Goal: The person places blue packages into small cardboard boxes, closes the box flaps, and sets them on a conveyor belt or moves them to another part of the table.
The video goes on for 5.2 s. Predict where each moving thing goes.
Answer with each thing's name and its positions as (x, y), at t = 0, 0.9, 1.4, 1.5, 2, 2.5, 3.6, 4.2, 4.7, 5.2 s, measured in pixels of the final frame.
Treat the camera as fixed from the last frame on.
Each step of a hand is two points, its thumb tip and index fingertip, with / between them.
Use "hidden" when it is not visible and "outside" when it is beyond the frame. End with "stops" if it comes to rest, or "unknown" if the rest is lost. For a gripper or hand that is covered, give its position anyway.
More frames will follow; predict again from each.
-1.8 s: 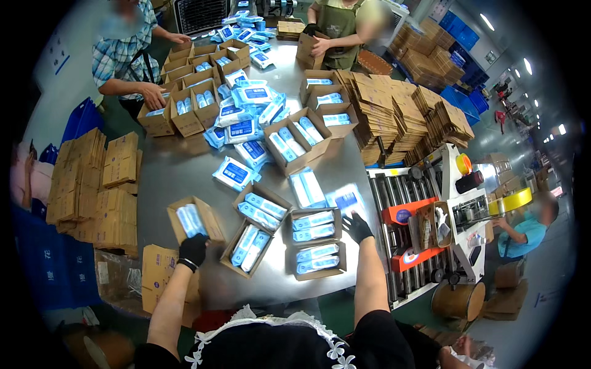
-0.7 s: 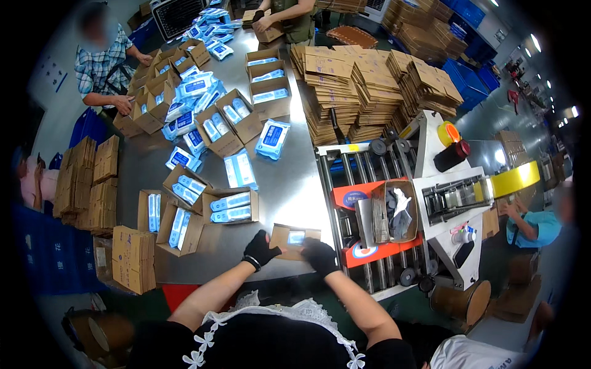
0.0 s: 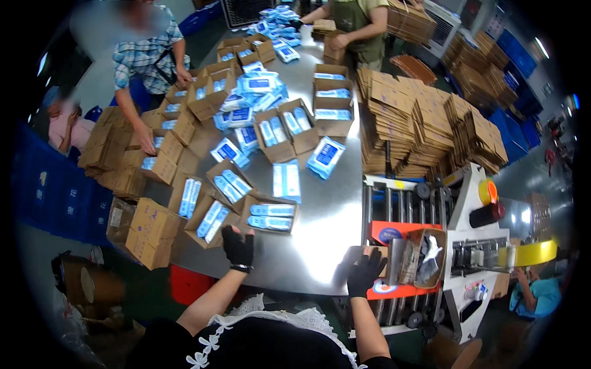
small cardboard box of blue wipes: (229, 184) (229, 184) (229, 184) (229, 184) (263, 222) (274, 250) (280, 253) (362, 253) hidden hidden
small cardboard box of blue wipes: (211, 221) (211, 221) (211, 221) (211, 221) (211, 221) (211, 221) (211, 221) (205, 219) (267, 246) (264, 233)
small cardboard box of blue wipes: (271, 216) (289, 243) (327, 261) (348, 259) (382, 261) hidden hidden hidden hidden hidden
left hand: (252, 233)/(239, 231) (279, 247)/(265, 233) (309, 267)/(304, 257) (315, 262)/(314, 253) (253, 241)/(253, 241) (268, 244)/(266, 243) (277, 248)/(278, 238) (211, 234)/(207, 227) (257, 263)/(240, 249) (257, 240)/(250, 221)
right hand: (352, 259)/(364, 250) (288, 249)/(300, 248) (305, 272)/(316, 258) (327, 271)/(339, 256) (309, 246)/(326, 231) (284, 259)/(291, 256) (284, 243)/(295, 228) (355, 249)/(363, 237) (293, 250)/(299, 239) (268, 243)/(277, 232)

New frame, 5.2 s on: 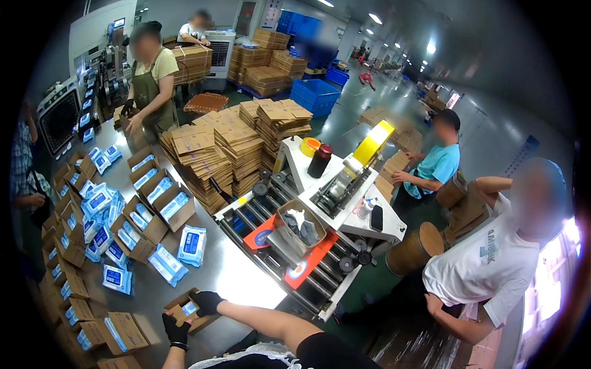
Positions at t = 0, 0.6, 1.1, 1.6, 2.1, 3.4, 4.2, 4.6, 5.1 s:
small cardboard box of blue wipes: (125, 332) (125, 332) (119, 332) (192, 331) (193, 327) hidden hidden hidden hidden
small cardboard box of blue wipes: (189, 311) (241, 292) (272, 263) hidden hidden hidden hidden hidden hidden
blue wipes pack with dark label: (191, 245) (191, 245) (191, 245) (191, 245) (191, 245) (186, 256) (118, 292) stops
light blue wipes pack: (167, 265) (167, 265) (167, 265) (167, 265) (167, 265) (163, 277) (103, 299) stops
small cardboard box of blue wipes: (131, 238) (131, 238) (131, 238) (131, 238) (131, 238) (131, 238) (137, 236) (153, 303) (148, 307)
small cardboard box of blue wipes: (145, 220) (145, 220) (145, 220) (145, 220) (145, 220) (145, 220) (154, 220) (178, 294) (172, 295)
small cardboard box of blue wipes: (176, 207) (176, 207) (176, 207) (176, 207) (176, 207) (176, 207) (189, 223) (215, 303) (228, 306)
small cardboard box of blue wipes: (160, 189) (160, 189) (160, 189) (160, 189) (160, 189) (160, 189) (179, 198) (203, 275) (204, 275)
left hand: (191, 321)/(173, 312) (244, 311)/(239, 302) (132, 333)/(133, 333) (212, 335)/(196, 329) (206, 324)/(192, 311) (202, 274)/(199, 258) (153, 235)/(152, 234) (174, 311)/(166, 308) (219, 322)/(216, 322)
right hand: (198, 315)/(196, 303) (229, 310)/(224, 292) (268, 269)/(263, 254) (220, 319)/(219, 297) (207, 306)/(208, 304) (223, 281)/(216, 264) (182, 212)/(183, 210) (208, 290)/(209, 292) (246, 298)/(249, 296)

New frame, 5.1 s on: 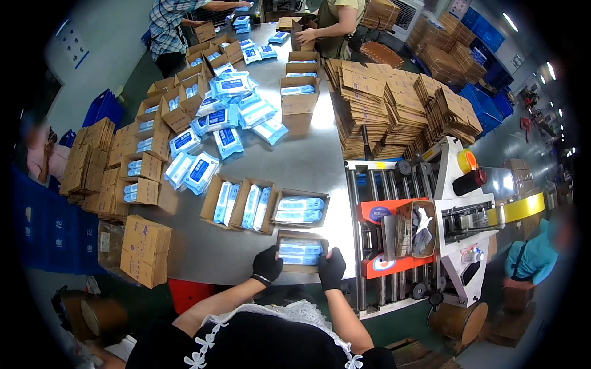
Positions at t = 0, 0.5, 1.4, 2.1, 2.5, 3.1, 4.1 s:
small cardboard box of blue wipes: (256, 207) (256, 207) (256, 207) (256, 207) (256, 207) (256, 207) (302, 228)
small cardboard box of blue wipes: (301, 252) (302, 242) (366, 241) hidden hidden hidden hidden
small cardboard box of blue wipes: (300, 209) (300, 209) (299, 210) (314, 237) (313, 226) (340, 236) hidden
left hand: (280, 258)/(276, 256) (292, 253)/(276, 238) (307, 238)/(302, 220) (309, 246)/(307, 237) (297, 236)/(282, 227) (322, 248)/(317, 238) (284, 259)/(286, 245)
right hand: (321, 255)/(326, 255) (306, 251)/(311, 249) (349, 242)/(358, 230) (323, 242)/(329, 239) (310, 240)/(323, 234) (319, 250)/(329, 234) (314, 246)/(310, 239)

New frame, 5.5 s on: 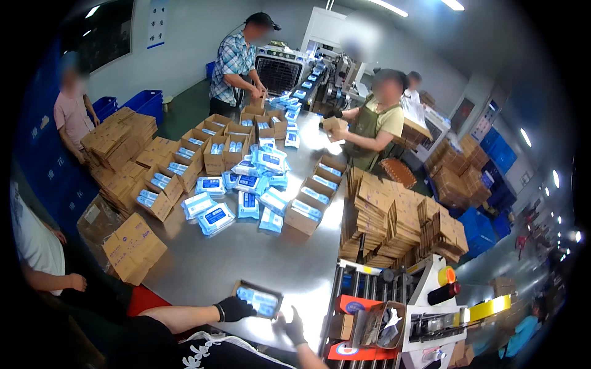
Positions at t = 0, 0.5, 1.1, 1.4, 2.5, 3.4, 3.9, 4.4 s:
small cardboard box of blue wipes: (258, 301) (261, 292) (300, 320) (343, 328) (291, 314) (328, 327) (343, 327) hidden
small cardboard box of blue wipes: (304, 215) (304, 215) (304, 215) (304, 215) (304, 215) (304, 215) (304, 215) (302, 196)
left hand: (249, 312)/(250, 310) (259, 310)/(262, 301) (279, 329)/(285, 314) (288, 345)/(293, 334) (268, 324)/(290, 309) (307, 335)/(330, 322) (294, 304)/(300, 278) (230, 310)/(225, 282)
right hand: (283, 317)/(296, 308) (261, 307)/(267, 302) (274, 316)/(282, 306) (319, 325)/(327, 315) (281, 336)/(283, 333) (319, 357)/(328, 352) (315, 349)/(320, 346) (292, 227)/(301, 212)

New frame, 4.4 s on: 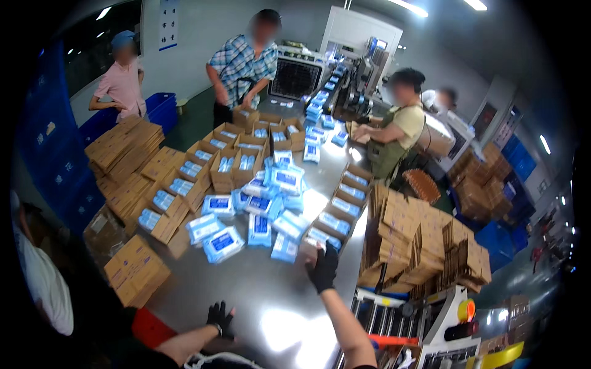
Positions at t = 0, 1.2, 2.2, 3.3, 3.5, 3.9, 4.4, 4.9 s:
small cardboard box of blue wipes: (320, 244) (287, 351) (314, 358) hidden hidden hidden hidden hidden
small cardboard box of blue wipes: (333, 224) (333, 224) (333, 224) (237, 330) (249, 335) (306, 357) (342, 363) hidden
small cardboard box of blue wipes: (344, 207) (344, 207) (344, 207) (344, 207) (344, 207) (344, 207) (277, 292) (250, 329)
left hand: (236, 337)/(232, 308) (266, 348)/(263, 341) (288, 365)/(285, 356) (226, 333)/(215, 315) (236, 332)/(240, 322) (270, 337)/(272, 329) (262, 304)/(259, 297) (239, 346)/(239, 337)
right hand: (308, 261)/(319, 245) (311, 357)/(321, 361) (292, 362)/(303, 352) (240, 334)/(247, 328) (228, 328)/(236, 320) (280, 358)/(295, 346) outside/(334, 355) (237, 349)/(250, 340)

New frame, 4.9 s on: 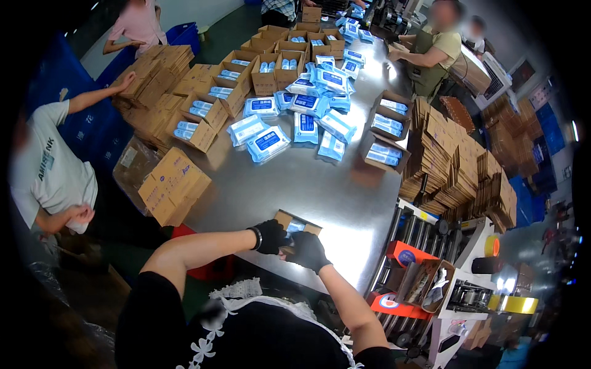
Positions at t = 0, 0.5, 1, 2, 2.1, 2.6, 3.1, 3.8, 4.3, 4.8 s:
small cardboard box of blue wipes: (296, 232) (319, 237) (389, 276) hidden hidden hidden hidden hidden hidden hidden
small cardboard box of blue wipes: (383, 156) (383, 156) (383, 156) (351, 215) (331, 240) (301, 228) (303, 231) (305, 232) (299, 231) (284, 225)
left hand: (283, 252)/(284, 242) (307, 238)/(309, 218) (330, 276)/(332, 264) (345, 203)/(352, 184) (337, 233)/(332, 224) (273, 203)/(267, 209) (273, 220)/(270, 220) (273, 221)/(270, 219) (268, 218)/(264, 214) (254, 213)/(253, 198)
right hand: (282, 256)/(296, 245) (294, 226)/(306, 215) (366, 274)/(378, 260) (354, 247)/(354, 246) (346, 266)/(346, 264) (326, 225)/(325, 227) (385, 301)/(396, 311) (396, 298)/(404, 304) (402, 306)/(403, 306) (407, 311)/(405, 312)

